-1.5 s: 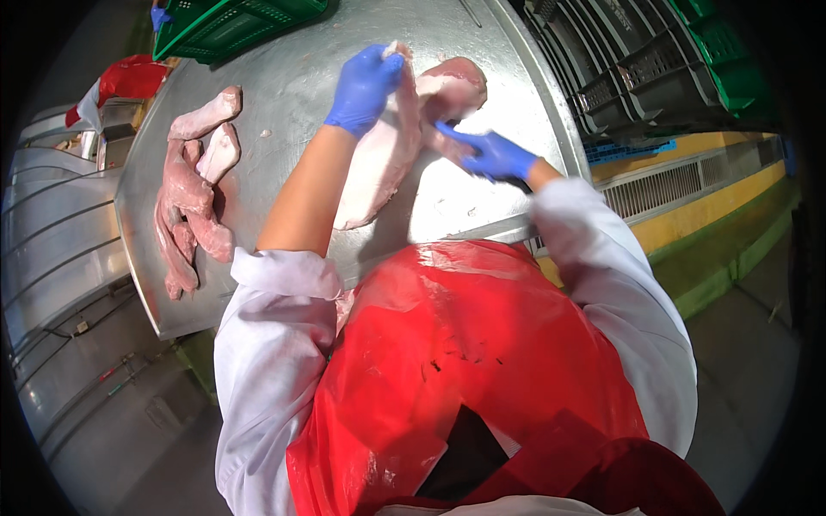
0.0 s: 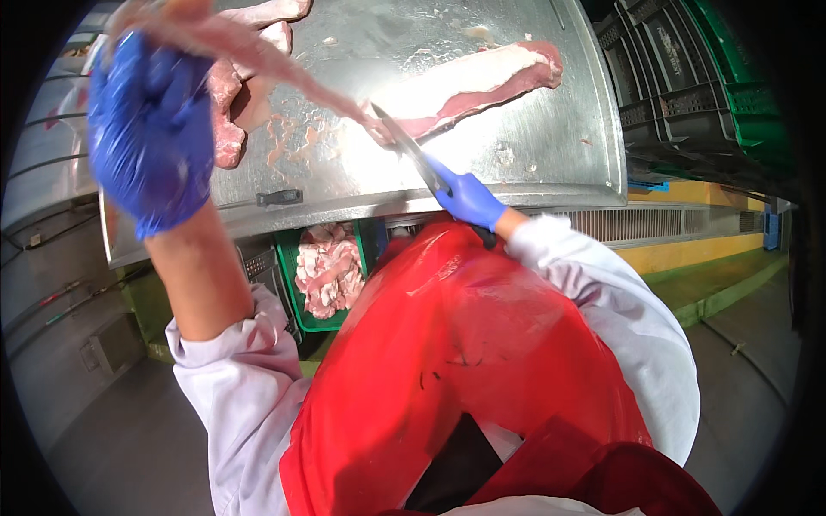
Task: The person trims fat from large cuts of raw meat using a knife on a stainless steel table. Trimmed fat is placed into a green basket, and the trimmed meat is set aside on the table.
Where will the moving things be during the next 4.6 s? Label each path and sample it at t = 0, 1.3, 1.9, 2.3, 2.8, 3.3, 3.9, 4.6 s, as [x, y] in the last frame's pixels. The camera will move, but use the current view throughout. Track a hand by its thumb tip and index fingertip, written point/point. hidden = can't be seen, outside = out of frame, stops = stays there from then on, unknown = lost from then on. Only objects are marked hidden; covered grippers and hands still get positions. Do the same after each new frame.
large knife with black handle: [427, 172] [532, 103] [513, 83] [580, 97] [512, 108] [492, 97] [484, 126] [443, 133]
long pork loin with rounded end: [467, 93] [444, 94] [453, 80] [424, 86] [422, 96] [430, 91] [422, 90] [422, 90]
strip of pork fat: hidden hidden hidden hidden hidden [470, 30] [431, 32] [394, 22]
left hand: [102, 63]/[128, 17] [268, 211]/[255, 199] [413, 75]/[407, 56] [502, 56]/[483, 49] [456, 48]/[446, 52] [472, 35]/[464, 40] [429, 10]/[428, 12] outside
right hand: [424, 175]/[413, 136] [528, 117]/[539, 84] [511, 107]/[517, 75] [571, 116]/[586, 88] [504, 103]/[498, 67] [485, 101]/[477, 65] [481, 124]/[469, 94] [438, 134]/[425, 102]

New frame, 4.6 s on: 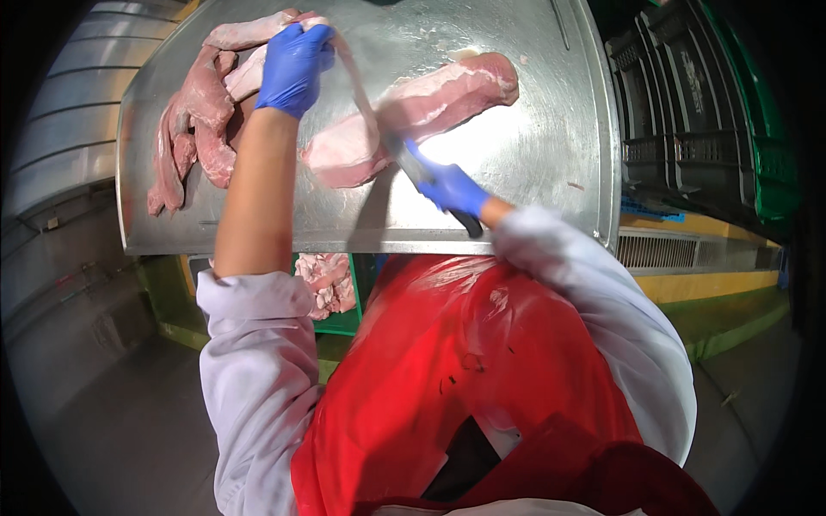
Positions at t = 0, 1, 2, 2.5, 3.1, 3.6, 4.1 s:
large knife with black handle: [421, 174] [346, 176] [480, 71] [475, 131] [520, 111] [457, 116] [454, 126]
long pork loin with rounded end: [410, 119] [410, 119] [400, 134] [402, 133] [427, 132] [414, 136] [407, 138]
strip of pork fat: [351, 71] [236, 130] [260, 314] hidden hidden hidden hidden
left hand: [336, 29]/[336, 30] [152, 114]/[157, 112] [221, 319]/[222, 324] [332, 148]/[327, 148] [435, 84]/[415, 80] [417, 78]/[410, 87] [417, 70]/[410, 78]
right hand: [414, 176]/[405, 139] [350, 194]/[343, 157] [483, 83]/[482, 49] [466, 134]/[479, 97] [512, 138]/[531, 91] [455, 114]/[445, 84] [439, 115]/[430, 83]

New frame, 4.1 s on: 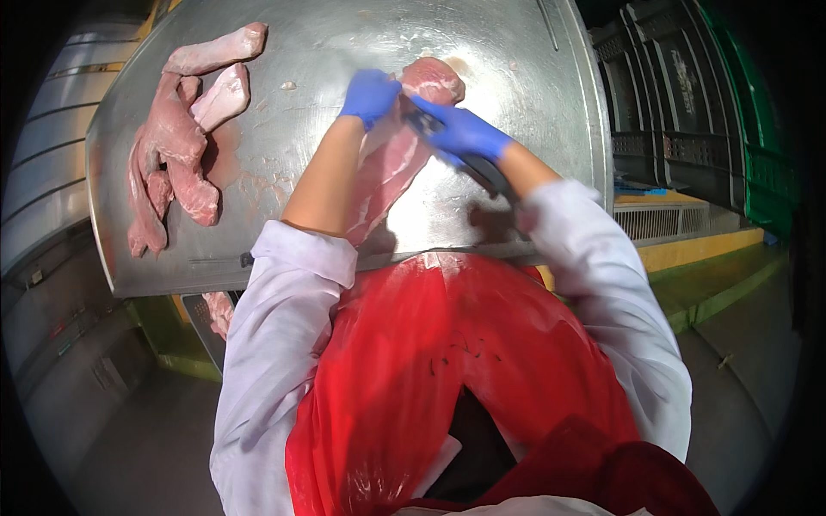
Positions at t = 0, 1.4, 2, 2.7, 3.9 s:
large knife with black handle: [445, 144] [387, 204] [385, 246] [328, 284] [462, 180]
long pork loin with rounded end: [394, 155] [372, 159] [372, 159] [372, 159] [391, 170]
wide strip of pork fat: hidden [316, 139] [249, 186] [187, 396] hidden
left hand: [398, 83]/[390, 91] [298, 94]/[298, 98] [176, 166]/[178, 164] [178, 492]/[165, 474] [362, 120]/[344, 116]
right hand: [429, 135]/[415, 98] [376, 198]/[365, 157] [371, 237]/[349, 204] [340, 278]/[297, 272] [455, 208]/[463, 146]

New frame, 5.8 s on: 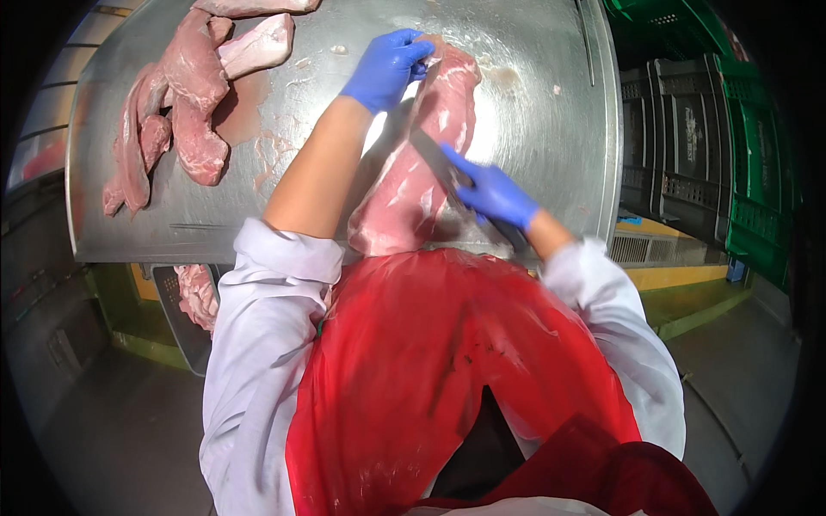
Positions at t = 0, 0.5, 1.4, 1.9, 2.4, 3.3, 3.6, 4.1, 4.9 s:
large knife with black handle: [461, 191] [427, 170] [436, 260] [429, 184] [474, 203] [562, 242] [550, 237] [565, 212] [499, 190]
long pork loin with rounded end: [419, 155] [419, 155] [419, 155] [419, 155] [375, 166] [455, 123] [398, 128] hidden hidden
thin strip of pork fat: [427, 67] [407, 86] [273, 306] [247, 387] hidden hidden hidden hidden hidden
left hand: [434, 46]/[433, 50] [378, 49]/[380, 53] [95, 380]/[95, 387] [200, 437]/[195, 442] [398, 183]/[349, 156] [498, 108]/[470, 51] [407, 133]/[389, 103] unknown
right hand: [457, 184]/[443, 143] [433, 184]/[414, 147] [441, 262]/[400, 235] [426, 195]/[398, 161] [491, 216]/[465, 182] [553, 261]/[573, 230] [546, 264]/[565, 232] [563, 234]/[580, 201] [502, 221]/[512, 185]

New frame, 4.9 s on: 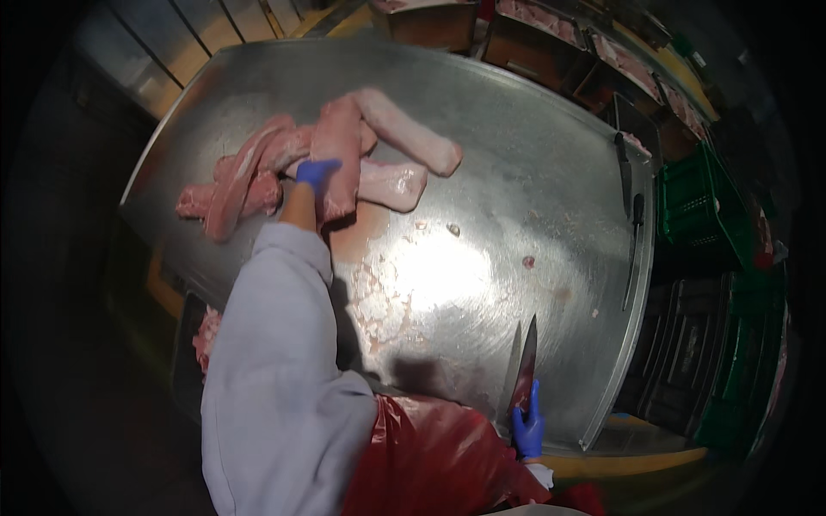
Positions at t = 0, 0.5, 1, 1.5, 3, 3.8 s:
large knife with black handle: [524, 384] [525, 405] [580, 418] [588, 394] [534, 379] [503, 397]
long pork loin with squared end: [336, 157] [411, 221] [496, 327] [493, 327] [497, 313] [488, 311]
long strip of pork fat: hidden hidden hidden hidden [552, 327] [535, 334]
left hand: [339, 156]/[325, 158] [428, 272]/[421, 239] [487, 321]/[492, 294] [552, 364]/[552, 360] [571, 307]/[570, 308] [588, 279]/[590, 283]
right hand: [517, 408]/[535, 383] [519, 422]/[542, 402] [566, 426]/[594, 412] [577, 399]/[603, 384] [529, 369]/[547, 340] [500, 387]/[517, 355]

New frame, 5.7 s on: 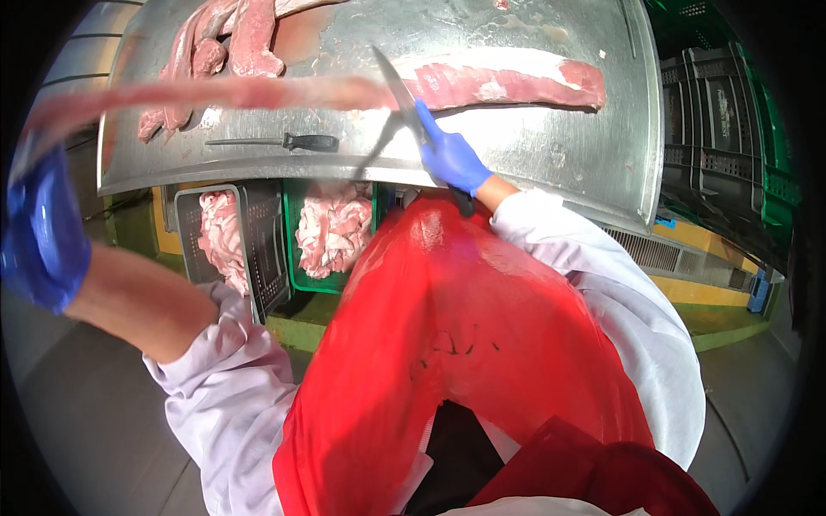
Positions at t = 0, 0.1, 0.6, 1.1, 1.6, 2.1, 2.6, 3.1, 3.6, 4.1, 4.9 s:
large knife with black handle: [418, 129] [397, 121] [584, 79] [570, 98] [546, 188] [563, 79] [527, 107] [502, 134] [476, 87] [465, 152] [418, 141]
long pork loin with squared end: [484, 81] [484, 81] [482, 86] [483, 87] [486, 100] [480, 89] stops
thin strip of pork fat: hidden hidden hidden hidden hidden hidden hidden [493, 34] [474, 19] [423, 39] [323, 57]
right hand: [418, 135]/[415, 96] [400, 127]/[388, 92] [581, 90]/[588, 60] [564, 108]/[581, 81] [550, 189]/[567, 151] [560, 83]/[577, 58] [525, 100]/[535, 69] [500, 133]/[508, 92] [483, 105]/[481, 68] [465, 144]/[458, 99] [416, 145]/[409, 106]

